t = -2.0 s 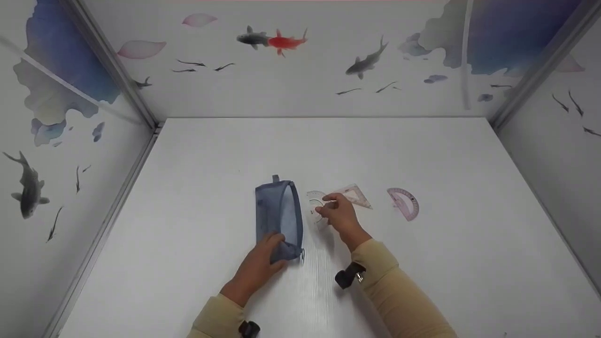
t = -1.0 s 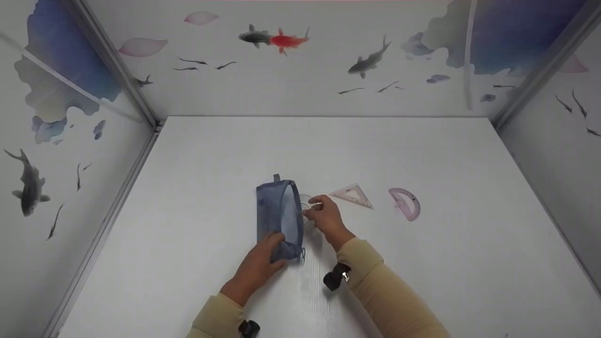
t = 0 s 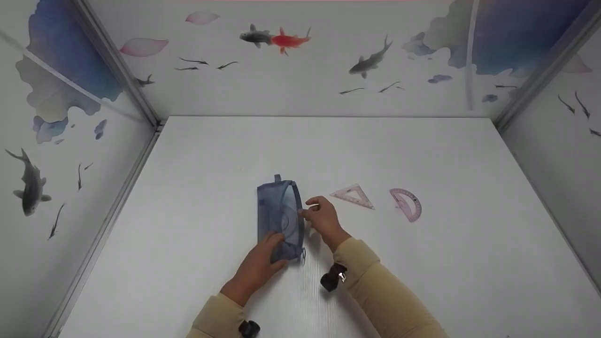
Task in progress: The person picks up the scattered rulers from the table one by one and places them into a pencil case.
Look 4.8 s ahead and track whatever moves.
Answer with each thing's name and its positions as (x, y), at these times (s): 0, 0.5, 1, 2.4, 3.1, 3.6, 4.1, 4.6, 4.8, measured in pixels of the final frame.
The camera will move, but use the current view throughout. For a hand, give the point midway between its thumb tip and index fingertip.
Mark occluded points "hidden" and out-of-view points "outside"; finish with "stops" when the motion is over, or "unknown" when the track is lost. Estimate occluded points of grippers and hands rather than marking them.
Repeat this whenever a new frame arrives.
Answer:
right hand: (307, 209) (314, 206) (327, 206) (370, 208) (381, 206) (386, 204) (392, 202) (398, 200) (401, 199)

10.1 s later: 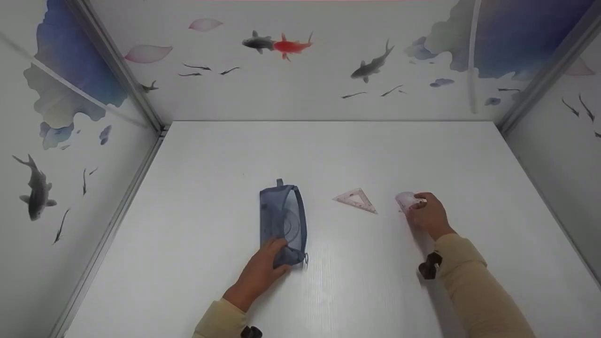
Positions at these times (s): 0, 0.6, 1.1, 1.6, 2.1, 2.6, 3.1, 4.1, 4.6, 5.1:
pink protractor: (408, 203) (409, 202) (407, 201) (399, 198) (393, 198) (386, 197) (375, 199) (349, 201) (336, 202) (326, 203)
right hand: (416, 203) (416, 201) (413, 200) (404, 198) (398, 197) (390, 198) (380, 200) (354, 201) (342, 203) (333, 205)

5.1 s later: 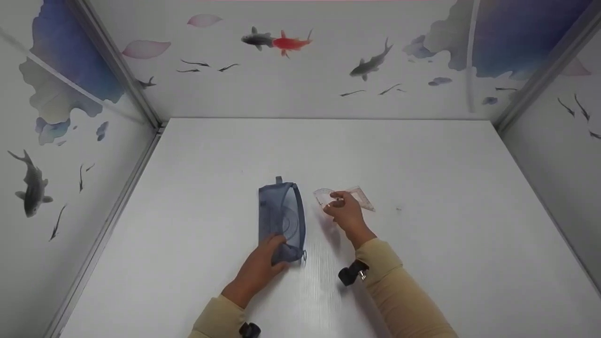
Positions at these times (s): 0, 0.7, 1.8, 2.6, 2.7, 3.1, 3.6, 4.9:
pink protractor: (325, 201) (313, 206) (299, 214) (293, 217) (293, 218) (291, 221) stops
right hand: (331, 203) (319, 208) (308, 212) (303, 213) (304, 214) (304, 215) (301, 217) (319, 211)

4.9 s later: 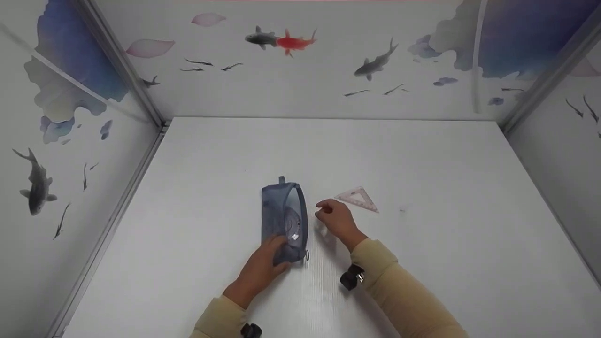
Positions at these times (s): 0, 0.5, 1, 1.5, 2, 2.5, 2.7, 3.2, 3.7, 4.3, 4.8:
right hand: (322, 212) (330, 212) (334, 213) (340, 208) (347, 207) (354, 205) (358, 202) (362, 199) stops

